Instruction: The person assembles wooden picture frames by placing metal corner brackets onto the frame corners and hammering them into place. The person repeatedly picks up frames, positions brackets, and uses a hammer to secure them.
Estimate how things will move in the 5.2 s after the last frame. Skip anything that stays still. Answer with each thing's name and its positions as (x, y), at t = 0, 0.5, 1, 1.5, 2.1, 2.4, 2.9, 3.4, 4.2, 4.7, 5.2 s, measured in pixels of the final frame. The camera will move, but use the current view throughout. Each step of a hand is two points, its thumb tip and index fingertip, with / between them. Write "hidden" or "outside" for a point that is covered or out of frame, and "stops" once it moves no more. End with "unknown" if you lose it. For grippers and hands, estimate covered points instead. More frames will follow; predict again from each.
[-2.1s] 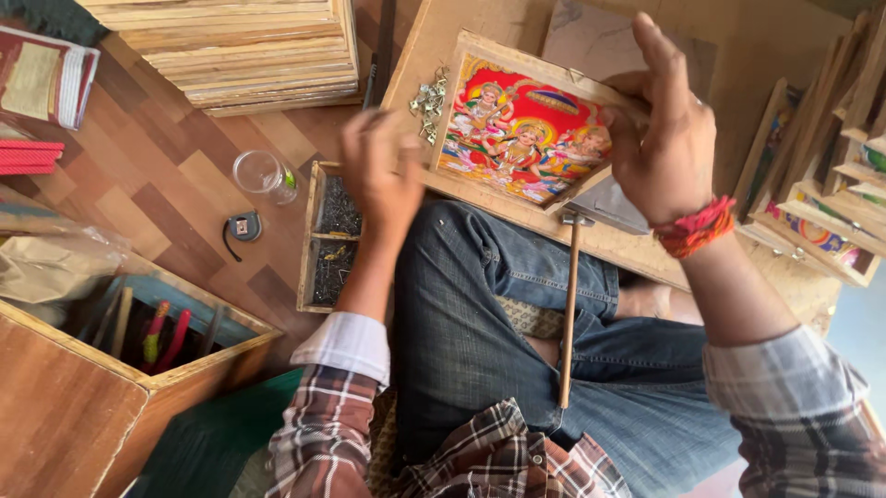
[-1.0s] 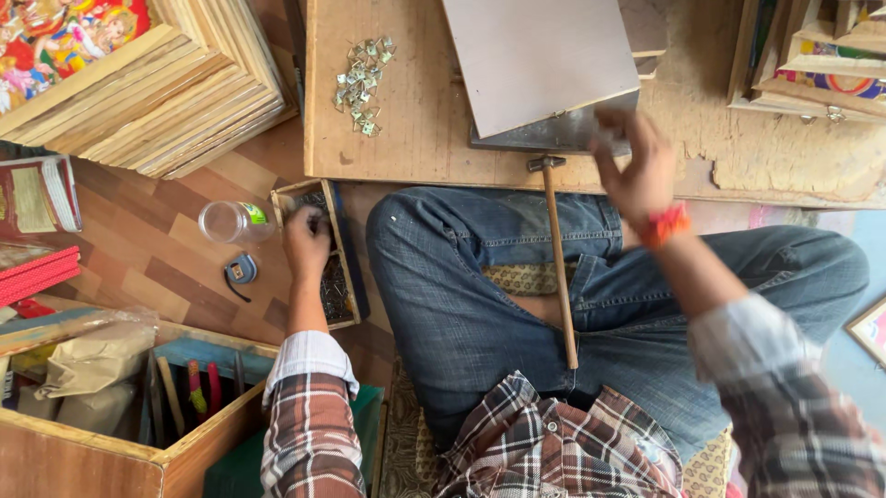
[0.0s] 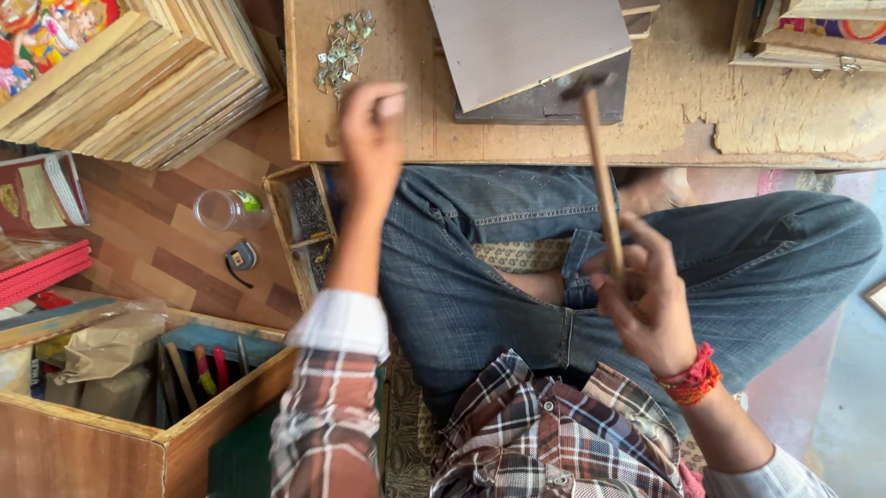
wooden-handled hammer: (601, 177) (615, 136) (621, 102) (602, 103) (596, 130) (547, 219) (501, 261) stops
wooden framed deity picture: (529, 41) (537, 42) (534, 42) (533, 37) (527, 32) (525, 26) outside outside hidden hidden hidden
wooden framed deity picture: (48, 39) (48, 39) (48, 39) (48, 39) (48, 39) (48, 39) (48, 39) (48, 39) (48, 39) (93, 55) (145, 74)
left hand: (394, 107)/(397, 96) (542, 70)/(533, 68) (542, 73)/(533, 73) (517, 77)/(530, 27) (513, 78)/(529, 21) (539, 65)/(518, 6) (472, 82)/(436, 65) (656, 193)/(655, 111) (223, 47)/(177, 13) unknown
right hand: (600, 273)/(623, 218) (645, 225)/(650, 190) (649, 200)/(647, 166) (637, 213)/(640, 180) (625, 222)/(620, 184) (578, 285)/(573, 249) (587, 86)/(610, 29) (591, 67)/(602, 43) (589, 58)/(589, 55) (370, 101)/(366, 90) (380, 66)/(391, 61)

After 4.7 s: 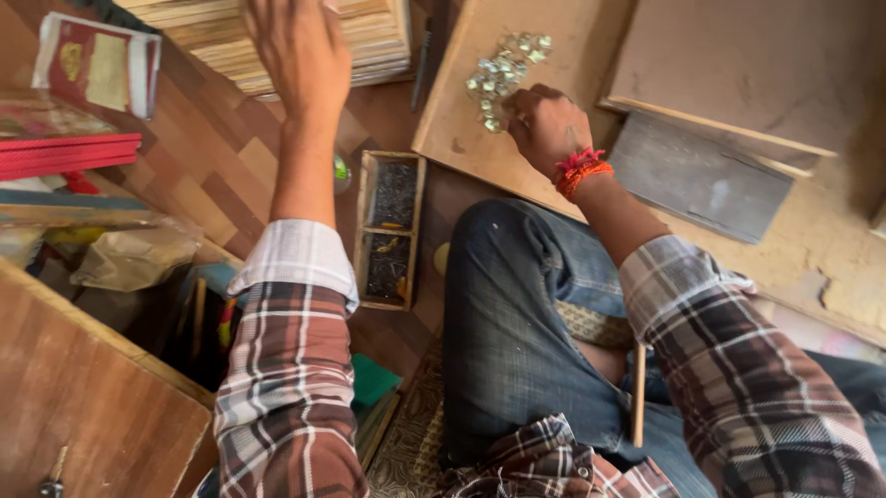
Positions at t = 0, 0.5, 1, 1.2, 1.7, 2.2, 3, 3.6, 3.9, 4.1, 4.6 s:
wooden framed deity picture: outside (337, 28) (567, 133) (566, 172) (590, 191) (588, 194) (583, 178) (570, 182) (646, 122) (776, 78) (724, 109)
small metal hanger bracket: hidden hidden (775, 62) (669, 103) (628, 106) (626, 110) (629, 100) (630, 92) hidden hidden hidden
right hand: (510, 126)/(510, 114) (544, 101)/(558, 101) (783, 66)/(780, 69) (702, 100)/(683, 95) (660, 91)/(685, 49) (659, 90)/(676, 57) (631, 105)/(609, 75) (657, 149)/(741, 15) (841, 117)/(854, 53) outside (734, 195)/(728, 188)

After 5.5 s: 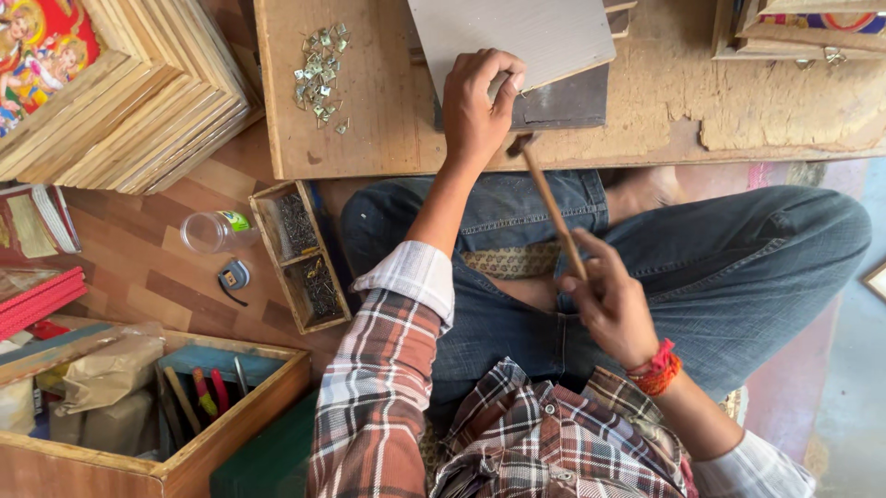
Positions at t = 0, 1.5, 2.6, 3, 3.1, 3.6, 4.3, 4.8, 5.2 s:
wooden-handled hammer: (552, 210) (615, 139) (551, 225) (541, 220) (542, 218) (566, 198) (576, 125) (635, 178) (572, 141)
wooden framed deity picture: (512, 39) (513, 56) (518, 56) stops
left hand: (519, 76)/(516, 70) (534, 91)/(518, 65) (433, 105)/(429, 80) (310, 226)/(304, 218) (309, 221)/(306, 218) (359, 136)/(356, 119) (523, 85)/(514, 82) (501, 89)/(509, 36) (501, 83)/(509, 30)
right hand: (570, 282)/(579, 233) (627, 215)/(629, 180) (579, 290)/(577, 248) (568, 287)/(567, 244) (568, 288)/(567, 244) (588, 272)/(597, 228) (624, 219)/(616, 186) (642, 225)/(636, 196) (613, 233)/(605, 198)

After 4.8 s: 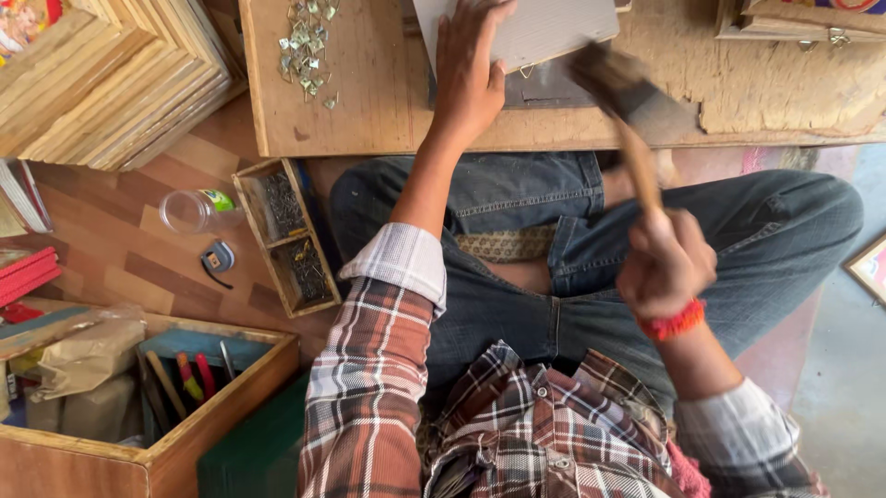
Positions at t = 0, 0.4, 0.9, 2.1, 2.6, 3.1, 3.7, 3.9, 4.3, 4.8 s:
wooden-handled hammer: (638, 159) (574, 120) (544, 218) stops
wooden framed deity picture: (526, 30) (522, 26) (516, 8) outside hidden hidden hidden hidden hidden hidden
wooden framed deity picture: (28, 28) (28, 28) (28, 28) (28, 28) outside outside (154, 119) (280, 95) (279, 120) (252, 133)
small metal hanger bracket: hidden hidden hidden hidden hidden hidden hidden hidden outside (299, 11)
left hand: (498, 64)/(508, 8) (498, 59)/(508, 1) (510, 51)/outside (378, 108)/(359, 65) (119, 56)/(38, 16) (145, 3)/outside (383, 55)/(346, 79) (485, 65)/(444, 51) (296, 24)/outside (295, 40)/(282, 20)
right hand: (641, 208)/(638, 178) (611, 216)/(605, 179) (566, 226)/(570, 191) outside unknown

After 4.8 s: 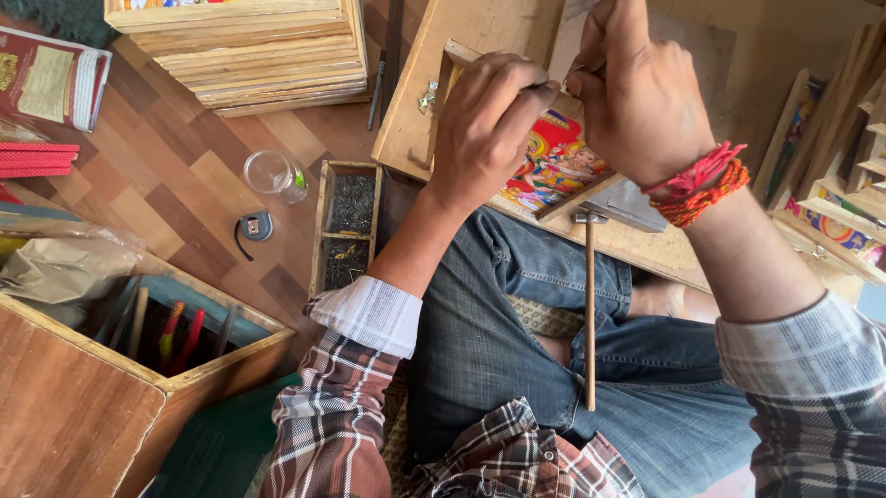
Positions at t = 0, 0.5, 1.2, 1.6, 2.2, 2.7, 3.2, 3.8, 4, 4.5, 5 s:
wooden-handled hammer: (590, 304) (590, 304) (590, 304) (590, 304) (590, 304) (624, 302) (670, 232) (732, 265) (717, 235) (677, 248) (585, 333)
wooden framed deity picture: (543, 145) (530, 149) (532, 132) (664, 95) (641, 140) (645, 145) (626, 156) (626, 155) (630, 154) (628, 148) (626, 135)
small metal hanger bracket: (565, 87) hidden hidden hidden (626, 188) stops
left hand: (536, 101)/(548, 87) (536, 101)/(545, 93) (373, 156)/(362, 147) (361, 213)/(363, 204) (373, 174)/(366, 178) (612, 175)/(613, 170) (608, 182)/(604, 175) (587, 175)/(610, 156) (578, 173)/(612, 145) (595, 178)/(621, 145) (575, 173)/(569, 141)
right hand: (584, 75)/(602, 37) (575, 78)/(581, 53) (618, 89)/outside (732, 147)/(744, 126) (638, 211)/(647, 182) (607, 370)/(627, 331) (662, 317)/(672, 285) (675, 318)/(688, 295) (673, 319)/(694, 298) (640, 331)/(651, 295) (626, 283)/(637, 262)

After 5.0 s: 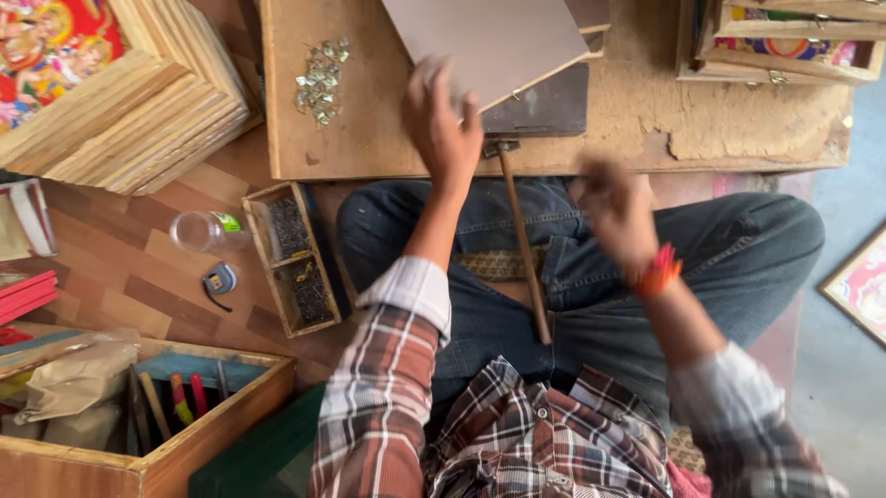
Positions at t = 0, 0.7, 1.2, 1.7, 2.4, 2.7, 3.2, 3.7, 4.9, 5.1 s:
wooden framed deity picture: (487, 41) outside hidden hidden hidden hidden hidden hidden hidden hidden
wooden framed deity picture: (53, 58) (53, 58) (53, 58) (69, 89) (106, 110) (234, 145) (328, 138) (339, 123) (325, 125) (326, 129)
small metal hanger bracket: hidden hidden hidden hidden hidden hidden (400, 29) (360, 55) hidden hidden
left hand: (476, 101)/(451, 71) (610, 151)/(608, 67) (152, 59)/(93, 19) (183, 87)/(167, 70) (293, 81)/(252, 92) (401, 126)/(362, 136) (483, 126)/(452, 118) (320, 87)/(317, 53) (331, 77)/(319, 60) (327, 81)/(318, 62)
right hand: (576, 193)/(580, 166) (545, 81)/(550, 44) (644, 47)/(633, 39) (400, 106)/(385, 87) (332, 69)/(318, 76) (356, 102)/(353, 101) (411, 10)/(406, 27) (367, 48)/(349, 40) (333, 24)/outside (315, 29)/outside

